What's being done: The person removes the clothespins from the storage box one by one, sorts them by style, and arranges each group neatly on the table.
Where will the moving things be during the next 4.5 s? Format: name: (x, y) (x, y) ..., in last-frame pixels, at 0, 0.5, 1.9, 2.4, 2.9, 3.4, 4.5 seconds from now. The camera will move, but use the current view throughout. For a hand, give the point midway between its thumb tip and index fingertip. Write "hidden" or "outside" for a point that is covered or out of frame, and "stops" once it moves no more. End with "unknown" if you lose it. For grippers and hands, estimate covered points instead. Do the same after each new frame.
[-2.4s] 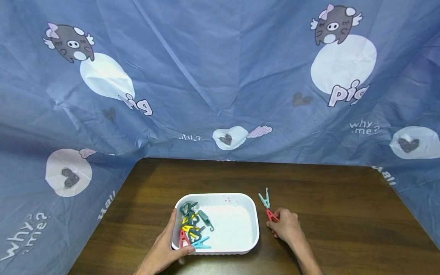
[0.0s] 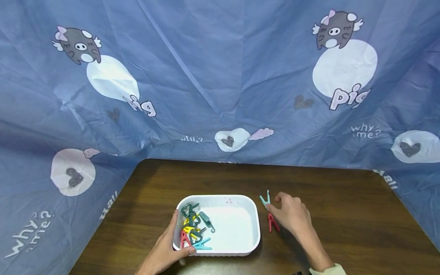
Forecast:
right hand: (267, 200) (256, 194) (217, 197) (209, 203) (206, 206) (204, 208) (203, 213)

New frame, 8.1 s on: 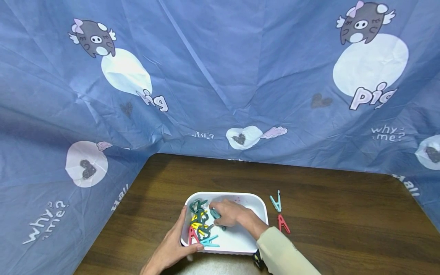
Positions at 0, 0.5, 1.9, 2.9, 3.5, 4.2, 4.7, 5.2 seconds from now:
green clothespin with hook: (217, 217) (218, 217) (218, 217) (221, 210) (226, 204) (246, 196) (267, 191) (282, 190)
right hand: (210, 213) (211, 213) (211, 210) (213, 203) (218, 198) (237, 190) (257, 185) (271, 183)

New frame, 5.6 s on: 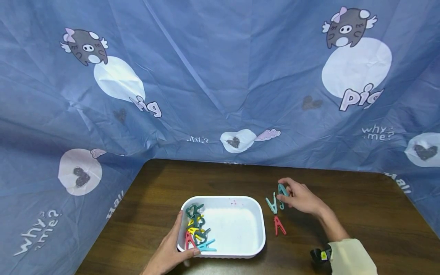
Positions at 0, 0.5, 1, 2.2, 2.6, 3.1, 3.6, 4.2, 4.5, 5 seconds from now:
right hand: (272, 186) (274, 190) (274, 192) (280, 196) (280, 196) (281, 191) (273, 185) (253, 185) (239, 189) (216, 205)

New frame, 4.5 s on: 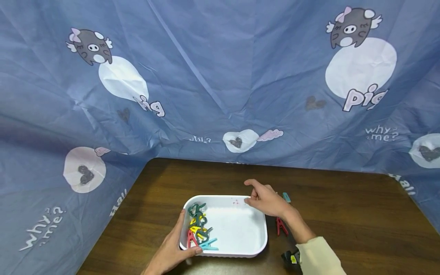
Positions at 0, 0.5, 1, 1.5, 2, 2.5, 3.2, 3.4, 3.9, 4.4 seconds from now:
right hand: (241, 189) (218, 204) (208, 212) (203, 218) (201, 223) (201, 226) (201, 231) stops

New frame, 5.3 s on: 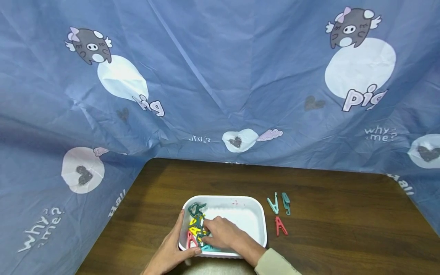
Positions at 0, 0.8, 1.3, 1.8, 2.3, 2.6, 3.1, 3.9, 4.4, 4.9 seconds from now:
dark green round-jaw clip: (202, 235) (203, 234) (206, 229) (210, 222) (215, 217) (220, 214) (234, 208) (257, 210) (269, 218) (276, 230)
right hand: (204, 232) (204, 228) (206, 224) (211, 217) (216, 213) (220, 209) (233, 205) (254, 206) (266, 214) (273, 227)

